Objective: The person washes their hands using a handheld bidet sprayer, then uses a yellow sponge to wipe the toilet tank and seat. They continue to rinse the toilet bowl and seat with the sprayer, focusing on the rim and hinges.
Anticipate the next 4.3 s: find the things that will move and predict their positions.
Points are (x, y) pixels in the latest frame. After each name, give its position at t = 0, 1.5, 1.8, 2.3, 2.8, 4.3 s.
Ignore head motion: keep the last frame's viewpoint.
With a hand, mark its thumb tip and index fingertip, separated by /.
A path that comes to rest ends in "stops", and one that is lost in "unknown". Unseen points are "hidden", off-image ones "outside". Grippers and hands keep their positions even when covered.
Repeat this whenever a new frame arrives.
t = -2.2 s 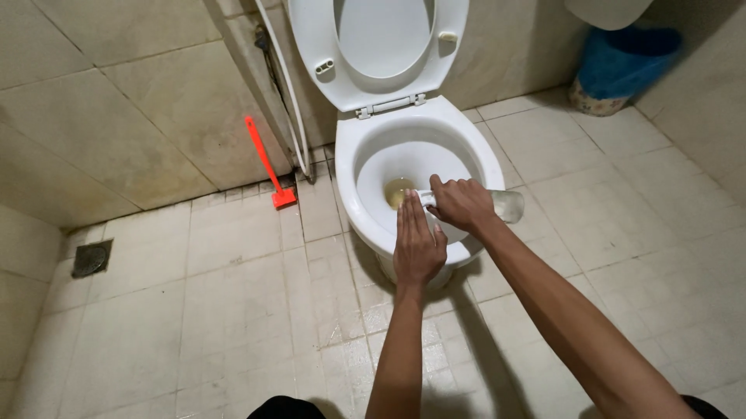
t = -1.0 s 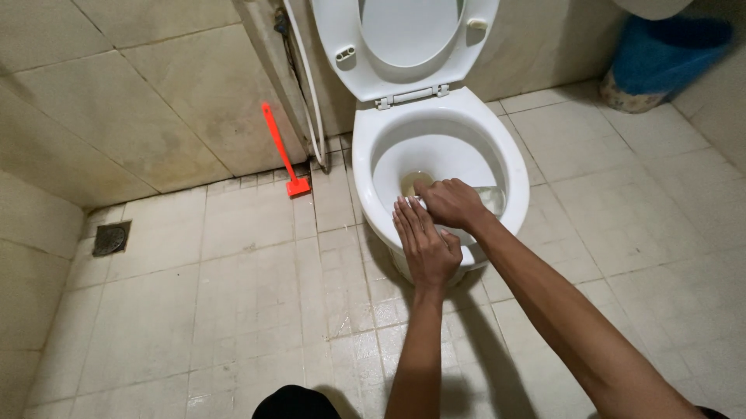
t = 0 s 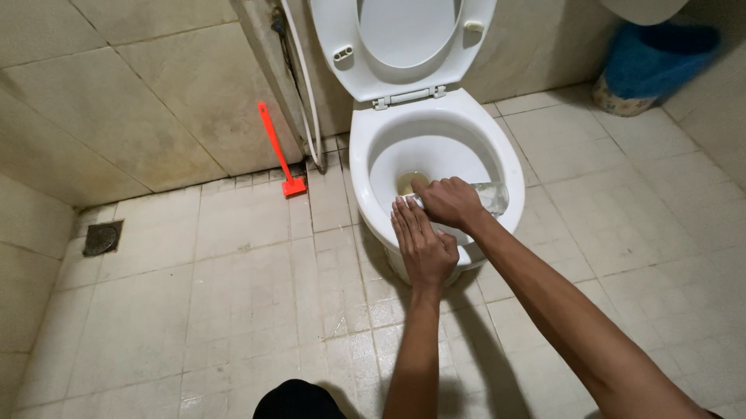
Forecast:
clear plastic bottle with white pump top: (483, 198) (493, 206) (494, 206) (496, 207) (492, 203) (486, 190)
right hand: (417, 204)/(423, 189) (427, 197)/(439, 189) (431, 196)/(442, 192) (433, 196)/(446, 193) (429, 196)/(441, 189) (421, 194)/(427, 182)

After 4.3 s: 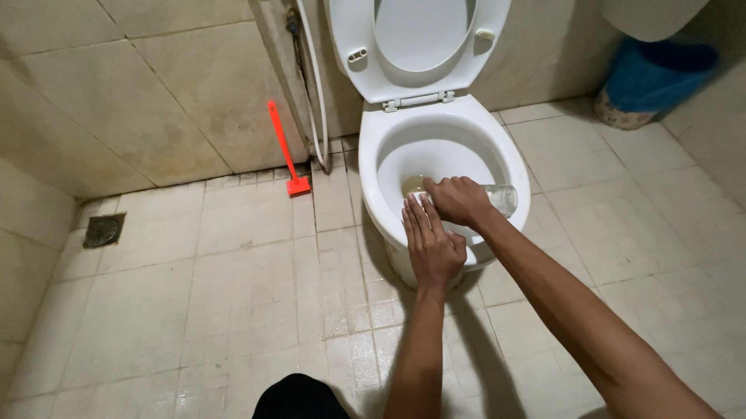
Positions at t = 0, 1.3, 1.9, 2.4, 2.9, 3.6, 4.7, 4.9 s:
clear plastic bottle with white pump top: (491, 199) (505, 219) (512, 223) (514, 222) (510, 224) (507, 220) stops
left hand: (448, 232)/(421, 195) (433, 240)/(415, 201) (430, 238)/(425, 203) stops
right hand: (428, 201)/(434, 189) (443, 217)/(445, 191) (447, 223)/(444, 194) (447, 222)/(443, 193) (442, 221)/(440, 192) stops

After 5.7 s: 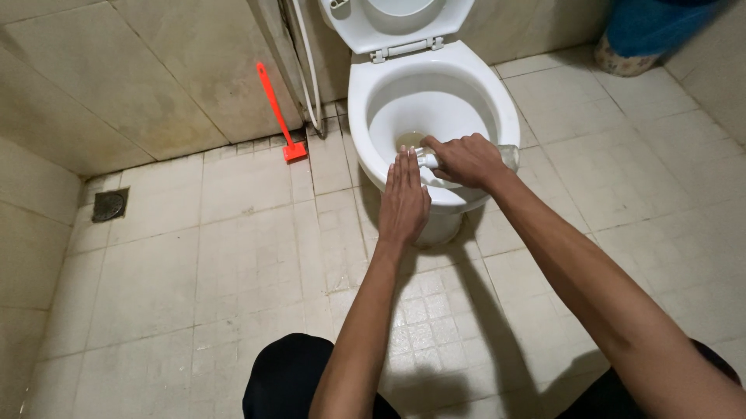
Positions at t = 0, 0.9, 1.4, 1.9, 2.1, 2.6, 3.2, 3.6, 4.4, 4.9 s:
clear plastic bottle with white pump top: (502, 156) (504, 156) (505, 166) (519, 175) (522, 178) (522, 182) (520, 185) (521, 197) (499, 206) (498, 205)
left hand: (422, 185)/(409, 150) (426, 187)/(411, 154) (429, 188)/(415, 154) (443, 184)/(432, 148) (449, 183)/(437, 146) (449, 184)/(438, 146) (446, 184)/(436, 148) (445, 184)/(438, 148) (438, 177)/(448, 141) (432, 178)/(451, 141)
right hand: (434, 170)/(430, 144) (435, 174)/(429, 145) (438, 170)/(441, 145) (452, 168)/(456, 142) (456, 169)/(467, 150) (458, 170)/(470, 150) (457, 172)/(469, 151) (455, 176)/(471, 161) (451, 181)/(466, 193) (448, 181)/(463, 197)

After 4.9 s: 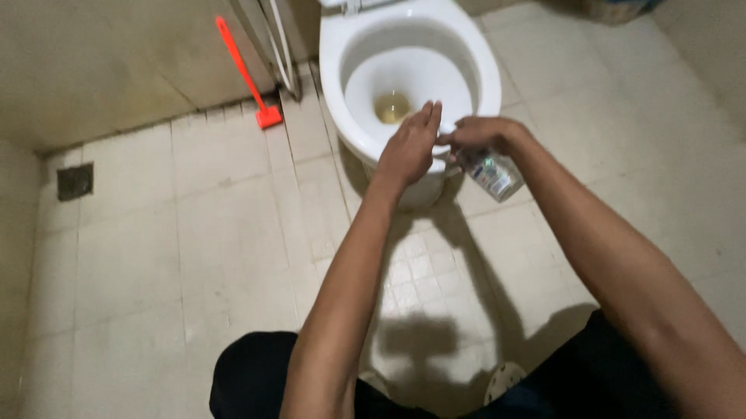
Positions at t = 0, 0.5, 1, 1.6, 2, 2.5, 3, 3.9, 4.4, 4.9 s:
clear plastic bottle with white pump top: (487, 169) (480, 171) (478, 172) (469, 174) (450, 178) (434, 176) (435, 159) (450, 128) (456, 133) (469, 134)
left hand: (418, 142)/(438, 101) (416, 144)/(433, 100) (418, 149)/(432, 97) (404, 142)/(425, 99) (406, 147)/(411, 100) (376, 146)/(386, 99) (358, 164)/(362, 115) (351, 166)/(353, 119) (362, 168)/(363, 122) (380, 166)/(376, 117)
right hand: (435, 144)/(450, 161) (433, 141)/(443, 159) (429, 139)/(437, 157) (423, 141)/(424, 154) (406, 138)/(410, 154) (385, 140)/(389, 152) (383, 145)/(384, 117) (375, 139)/(373, 108) (384, 140)/(385, 110) (397, 136)/(403, 107)

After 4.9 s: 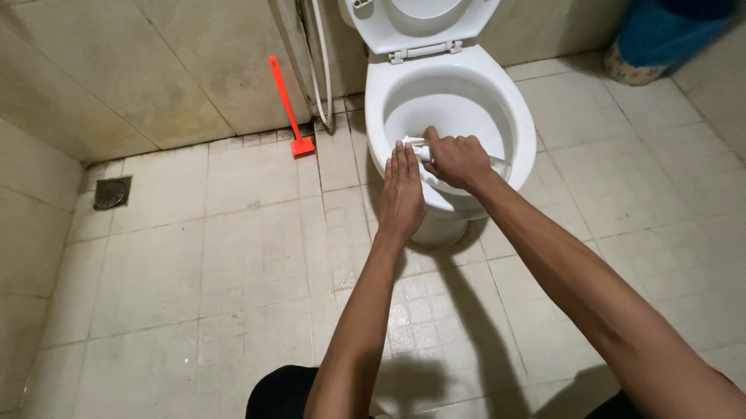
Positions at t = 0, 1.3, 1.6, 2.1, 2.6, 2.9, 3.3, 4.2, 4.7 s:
clear plastic bottle with white pump top: (493, 166) (546, 177) (548, 190) (544, 193) (506, 184) (486, 179) (480, 141) (474, 72) (477, 52)
left hand: (406, 191)/(406, 144) (455, 183)/(463, 140) (460, 186)/(468, 143) (453, 195)/(460, 148) (411, 197)/(417, 151) (393, 196)/(398, 147) (397, 163)/(395, 118) (409, 118)/(391, 69) (411, 106)/(396, 53)
right hand: (424, 163)/(432, 137) (479, 162)/(493, 139) (483, 170)/(503, 147) (476, 176)/(494, 156) (435, 171)/(446, 143) (416, 168)/(427, 142) (416, 141)/(421, 111) (413, 88)/(406, 47) (415, 69)/(412, 39)

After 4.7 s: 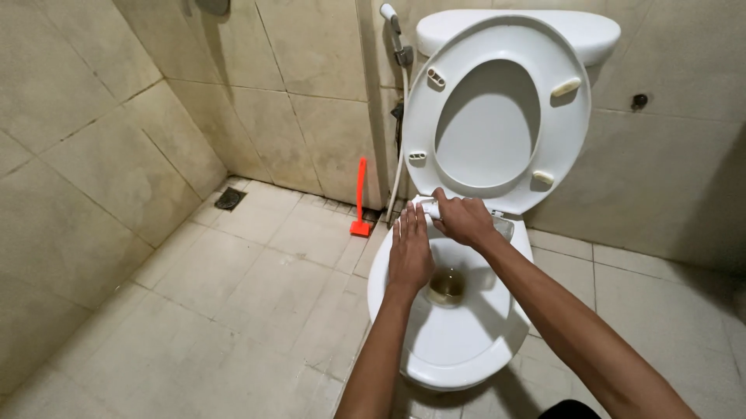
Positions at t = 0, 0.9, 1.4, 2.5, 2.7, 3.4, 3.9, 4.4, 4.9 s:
clear plastic bottle with white pump top: (498, 227) (498, 233) (497, 227) (499, 225) (500, 222) (431, 175) (432, 169) stops
left hand: (418, 250)/(416, 205) (416, 242)/(415, 200) (413, 238)/(411, 194) (413, 231)/(414, 189) (413, 229)/(413, 187) (409, 205)/(409, 159) stops
right hand: (436, 221)/(440, 197) (435, 222)/(442, 197) (433, 216)/(445, 191) (434, 209)/(442, 179) (434, 208)/(446, 185) (422, 185)/(436, 162) (425, 178)/(437, 158) (424, 178)/(439, 160) (424, 174)/(438, 152)

